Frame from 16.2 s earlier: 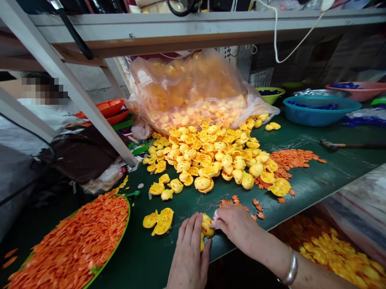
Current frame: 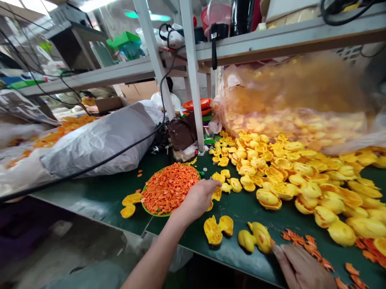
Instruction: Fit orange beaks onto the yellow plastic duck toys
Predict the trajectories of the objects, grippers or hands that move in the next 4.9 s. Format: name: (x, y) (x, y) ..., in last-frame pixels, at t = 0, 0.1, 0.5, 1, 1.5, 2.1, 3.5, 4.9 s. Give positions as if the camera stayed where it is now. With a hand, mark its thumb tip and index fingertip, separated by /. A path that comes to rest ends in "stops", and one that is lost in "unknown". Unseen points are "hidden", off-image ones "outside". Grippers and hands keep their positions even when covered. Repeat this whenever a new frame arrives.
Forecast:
yellow plastic duck half: (218, 229) (218, 229) (218, 229) (223, 222) (223, 217) (224, 220) (219, 217) (226, 215)
left hand: (217, 189)/(225, 186) (225, 193)/(232, 190) (220, 242)/(218, 209) (223, 230)/(220, 210) (224, 228)/(221, 213) (223, 227)/(218, 212) (220, 227)/(215, 208) (227, 224)/(225, 209)

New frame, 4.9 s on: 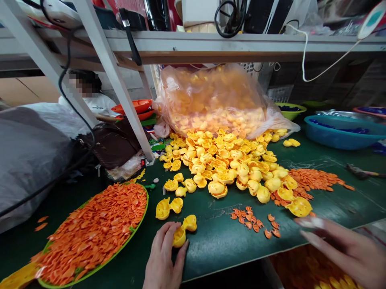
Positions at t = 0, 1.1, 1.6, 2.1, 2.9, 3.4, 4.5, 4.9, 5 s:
yellow plastic duck half: hidden (219, 229) (199, 213) stops
yellow plastic duck half: (183, 230) (184, 227) (183, 241) (223, 233) (213, 234) (220, 239) (217, 242) stops
small orange beak: hidden hidden hidden hidden (249, 223) (243, 229) hidden hidden hidden
left hand: (185, 241)/(181, 224) (185, 238)/(180, 223) (185, 256)/(178, 236) (220, 248)/(221, 254) (203, 247)/(208, 228) (215, 255)/(218, 236) (225, 261)/(215, 231) (224, 264)/(215, 230) (222, 263)/(213, 229)
right hand: (305, 232)/(300, 222) (230, 216)/(227, 222) (209, 237)/(213, 214) (230, 240)/(227, 223) (257, 223)/(253, 222) (248, 229)/(247, 232) (228, 240)/(224, 249) (227, 243)/(228, 249) (218, 249)/(231, 266)

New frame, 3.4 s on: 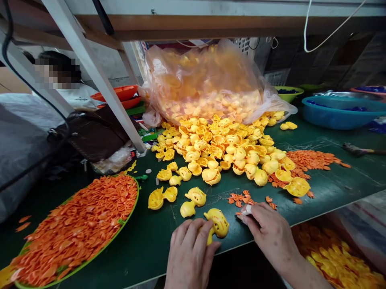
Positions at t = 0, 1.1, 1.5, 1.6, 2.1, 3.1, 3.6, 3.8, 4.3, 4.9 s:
yellow plastic duck half: (215, 226) (212, 228) (212, 229) (212, 229) (209, 224) hidden hidden (212, 217) (212, 219) (215, 227)
small orange beak: hidden hidden hidden hidden hidden hidden hidden hidden (275, 189) (230, 227)
left hand: (211, 242)/(213, 222) (221, 247)/(210, 218) (221, 250)/(209, 217) (218, 248)/(208, 216) (209, 243)/(206, 212) unknown
right hand: (244, 213)/(243, 216) (224, 226)/(220, 234) (223, 228)/(224, 235) (214, 235)/(227, 250) (209, 234)/(220, 250) (284, 185)/(285, 184) (283, 187)/(281, 185) (280, 190)/(280, 187) (277, 193)/(270, 188) (234, 230)/(229, 232)

